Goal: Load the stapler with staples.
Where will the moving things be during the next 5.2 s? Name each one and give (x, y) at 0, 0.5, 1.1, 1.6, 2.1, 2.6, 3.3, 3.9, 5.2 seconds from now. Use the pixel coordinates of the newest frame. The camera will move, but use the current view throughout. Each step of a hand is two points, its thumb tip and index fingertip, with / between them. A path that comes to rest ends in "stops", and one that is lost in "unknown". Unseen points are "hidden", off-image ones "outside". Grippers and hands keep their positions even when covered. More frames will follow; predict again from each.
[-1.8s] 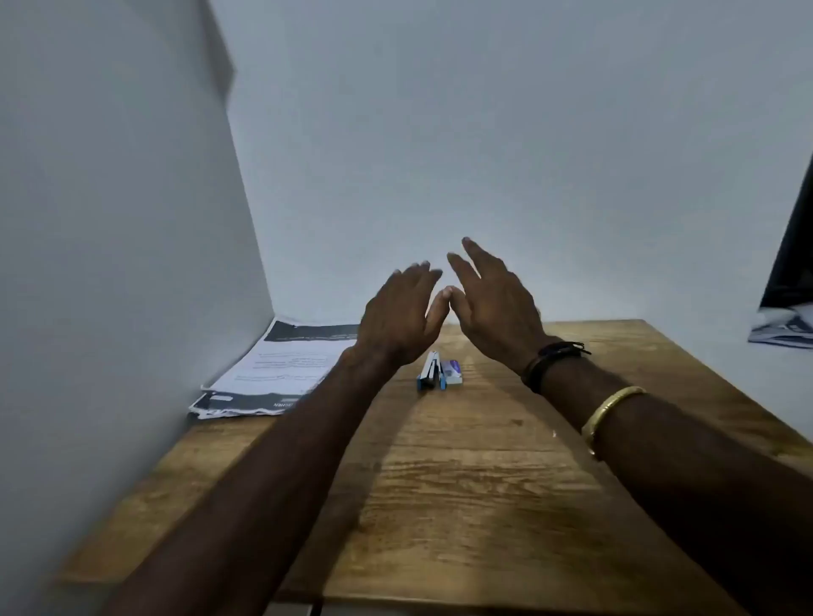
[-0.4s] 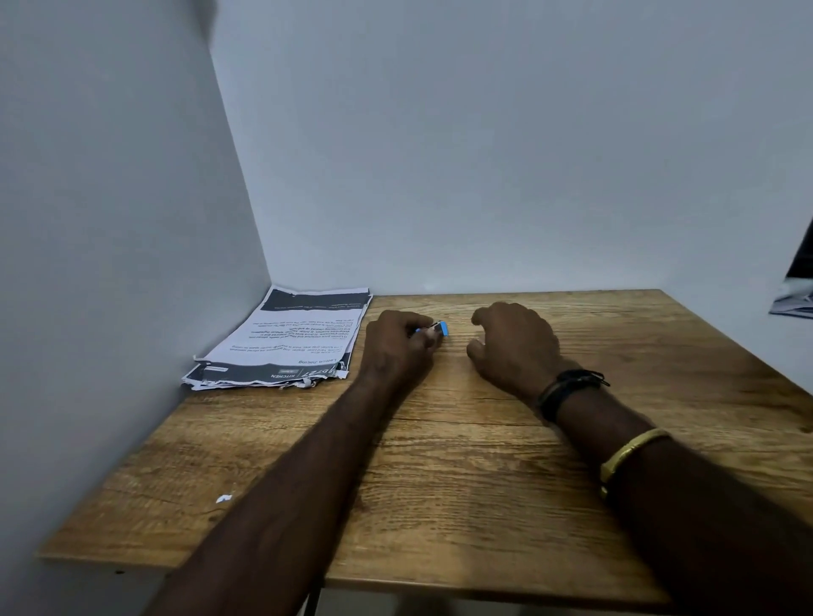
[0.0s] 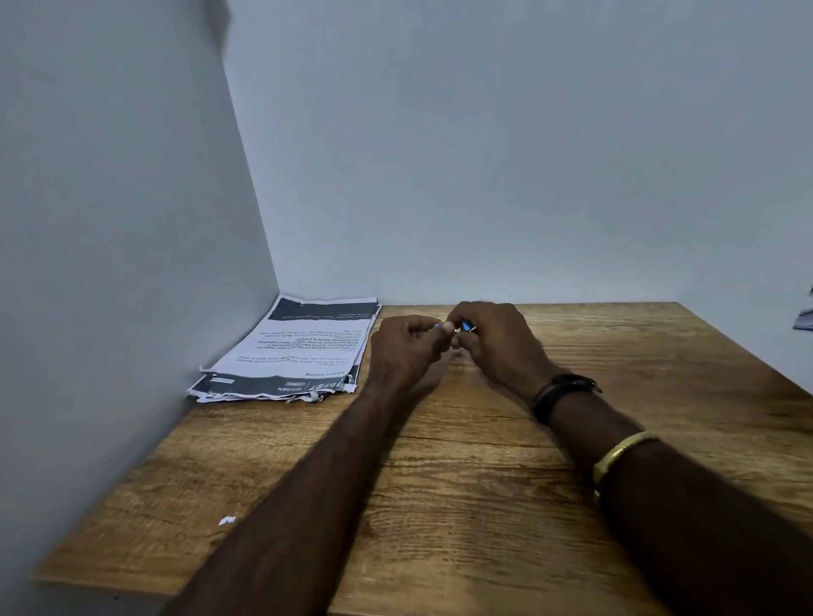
blue and silver stapler: (457, 329) (459, 326) (454, 340) (444, 337) (487, 330) (493, 334) (484, 336) (479, 338) (466, 337)
left hand: (450, 325)/(447, 332) (442, 318)/(449, 332) (412, 314)/(423, 322) (410, 340)/(413, 348) (485, 313)/(470, 338) (493, 328)/(485, 341) (474, 321)/(470, 337) (465, 353)/(459, 339) (465, 345)/(456, 334)
right hand: (452, 336)/(448, 332) (454, 331)/(452, 328) (473, 315)/(472, 311) (495, 325)/(492, 314) (492, 336)/(487, 321) (494, 339)/(487, 327) (500, 342)/(492, 327) (506, 337)/(499, 322) (495, 327)/(473, 325)

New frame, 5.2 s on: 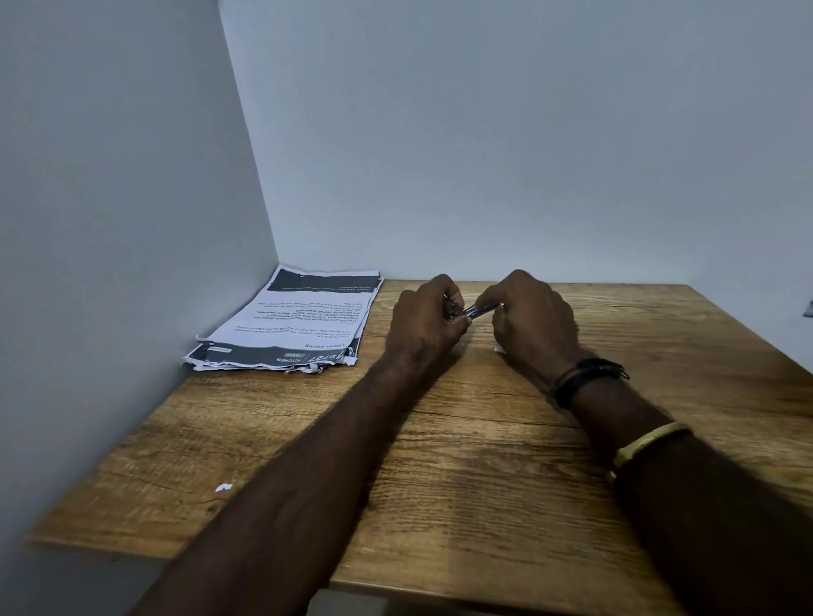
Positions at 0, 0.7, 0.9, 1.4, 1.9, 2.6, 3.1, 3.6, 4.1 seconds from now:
blue and silver stapler: (471, 312) (476, 325) (476, 325) (473, 324) (466, 322) (460, 337) (467, 337) (454, 335) (454, 335)
small blue and white staple box: (498, 348) (498, 348) (498, 348) (498, 348) (498, 348) hidden hidden (498, 325) (464, 283)
left hand: (470, 321)/(461, 309) (475, 332)/(475, 319) (474, 332)/(475, 320) (474, 333)/(472, 320) (462, 331)/(455, 317) (456, 347)/(450, 327) (460, 344)/(452, 324) (465, 308)/(452, 293) (464, 287)/(454, 275)
right hand: (501, 303)/(479, 300) (494, 317)/(503, 311) (491, 321)/(501, 311) (473, 320)/(495, 318) (477, 311)/(494, 319) (467, 361)/(471, 353) (484, 350)/(490, 342) (494, 337)/(488, 309) (471, 305)/(464, 228)

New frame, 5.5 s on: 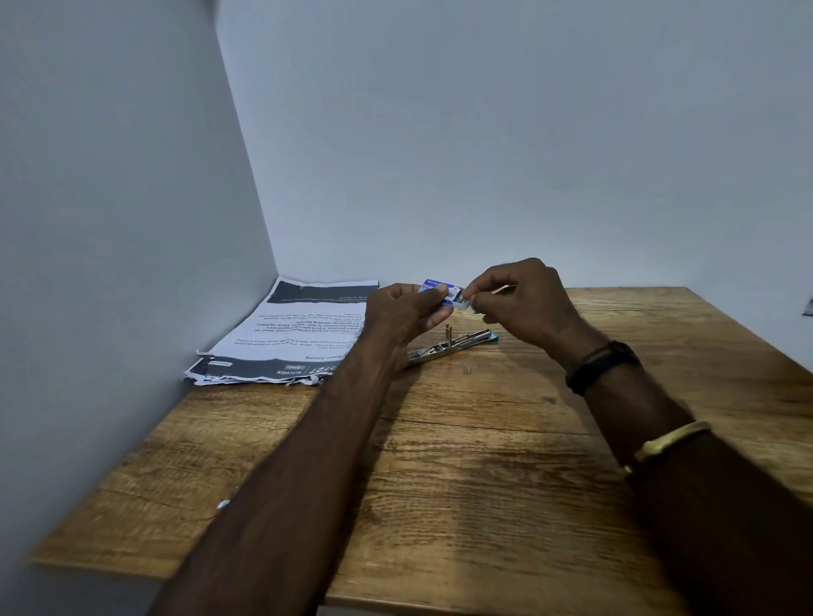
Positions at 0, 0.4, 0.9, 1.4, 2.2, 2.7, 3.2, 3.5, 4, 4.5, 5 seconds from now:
short strip of staples: hidden hidden hidden hidden hidden (472, 307) (475, 306) (479, 294) (488, 350) (481, 360) (481, 360)
left hand: (445, 293)/(432, 299) (449, 294)/(436, 300) (449, 297)/(437, 301) (449, 298)/(441, 300) (453, 301)/(440, 302) (457, 304)/(442, 306) (469, 308)/(454, 307) (463, 307)/(448, 306) (446, 300)/(427, 301) stops
right hand: (477, 295)/(468, 295) (474, 294)/(474, 291) (473, 300)/(470, 298) (475, 299)/(469, 298) (479, 295)/(477, 302) (480, 292)/(479, 308) (484, 297)/(476, 309) (488, 289)/(478, 300) (499, 338)/(496, 352) (488, 350)/(483, 353) (468, 367)/(460, 364)

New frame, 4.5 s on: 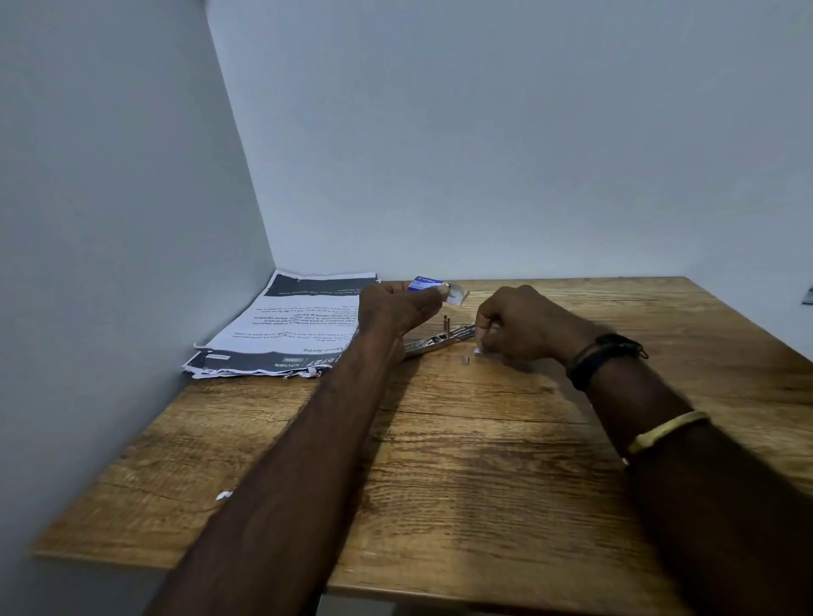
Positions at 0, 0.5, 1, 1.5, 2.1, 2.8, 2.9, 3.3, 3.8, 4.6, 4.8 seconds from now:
blue and silver stapler: (442, 339) (442, 339) (442, 339) (442, 339) (442, 339) (442, 339) (442, 339) (442, 339) (442, 339) (469, 332) (454, 333)
small blue and white staple box: (431, 288) (430, 288) (444, 294) (446, 294) (452, 292) (454, 293) (457, 293) (463, 300) (498, 334) (519, 361) (519, 361)
left hand: (448, 294)/(431, 294) (446, 294)/(428, 296) (460, 303)/(443, 301) (457, 300)/(445, 298) (462, 306)/(455, 302) (470, 310)/(463, 298) (470, 309)/(463, 296) (467, 311)/(466, 308) (457, 299)/(445, 297) (457, 345)/(450, 331) (450, 341)/(448, 332)
right hand: (486, 341)/(481, 344) (466, 358)/(458, 355) (468, 297)/(466, 298) (493, 300)/(476, 281) (479, 303)/(476, 288) (477, 303)/(477, 296) (478, 303)/(478, 296) (476, 308)/(470, 301) (503, 342)/(503, 329) (489, 336)/(485, 321) (472, 346)/(458, 341)

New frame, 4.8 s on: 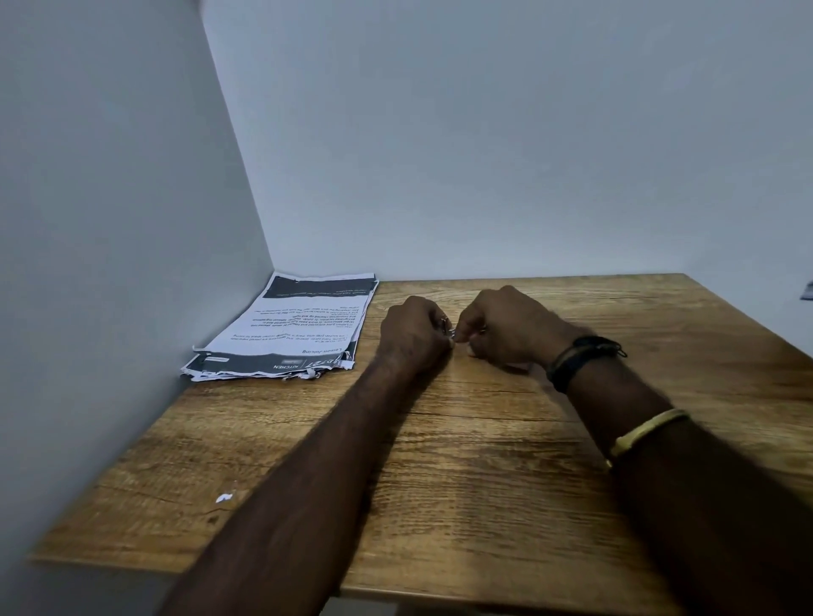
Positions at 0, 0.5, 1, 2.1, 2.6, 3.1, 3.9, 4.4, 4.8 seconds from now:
blue and silver stapler: (451, 333) (463, 332) (462, 334) (467, 339) (463, 342) (467, 341) (473, 342) stops
short strip of staples: (471, 351) (486, 344) (482, 349) (467, 333) (465, 339) (469, 338) hidden hidden hidden
left hand: (449, 340)/(446, 331) (458, 343)/(448, 334) (460, 342)/(450, 332) (462, 343)/(455, 331) (464, 347)/(458, 334) (461, 345)/(458, 333) (467, 344)/(455, 328) (473, 335)/(487, 327) (462, 335)/(476, 325)
right hand: (471, 345)/(457, 340) (495, 325)/(482, 329) (491, 343)/(483, 347) (475, 325)/(464, 328) (472, 342)/(463, 334) (480, 338)/(466, 329) (498, 338)/(481, 334) stops

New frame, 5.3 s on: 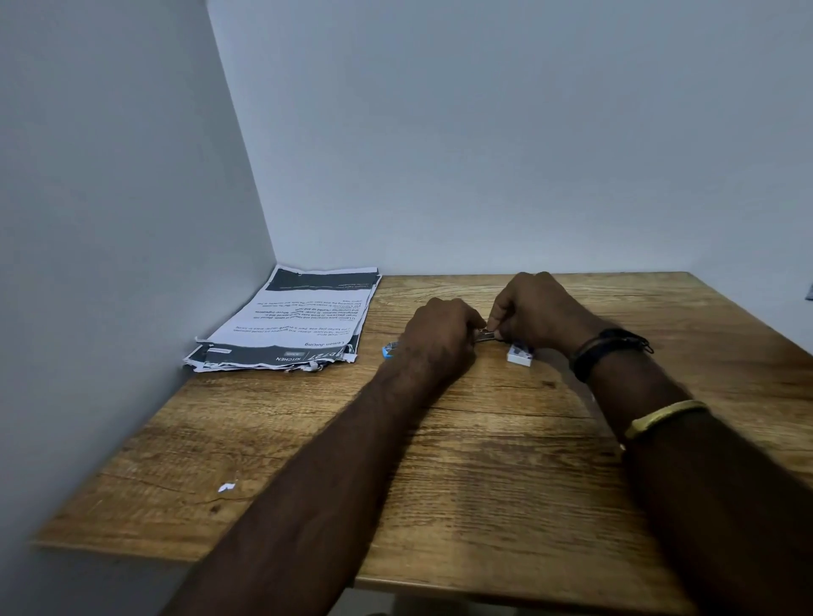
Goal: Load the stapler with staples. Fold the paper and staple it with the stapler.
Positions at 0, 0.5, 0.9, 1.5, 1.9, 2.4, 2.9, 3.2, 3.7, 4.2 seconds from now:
blue and silver stapler: (483, 335) (470, 332) (464, 323) (460, 315) (477, 313) (476, 323) (481, 332) (481, 335) (484, 347) (489, 351)
left hand: (474, 332)/(486, 325) (454, 337)/(452, 328) (450, 320)/(433, 316) (443, 289)/(440, 281) (467, 302)/(462, 286) (464, 290)/(460, 302) (467, 290)/(462, 315) (467, 291)/(457, 316) (452, 289)/(452, 315) (459, 318)/(463, 312)
right hand: (502, 334)/(491, 330) (504, 333)/(491, 325) (500, 334)/(496, 329) (488, 304)/(485, 303) (480, 286)/(484, 265) (474, 294)/(460, 295) (465, 317)/(464, 322) (464, 319)/(463, 325) (464, 322)/(490, 321) (469, 313)/(481, 302)

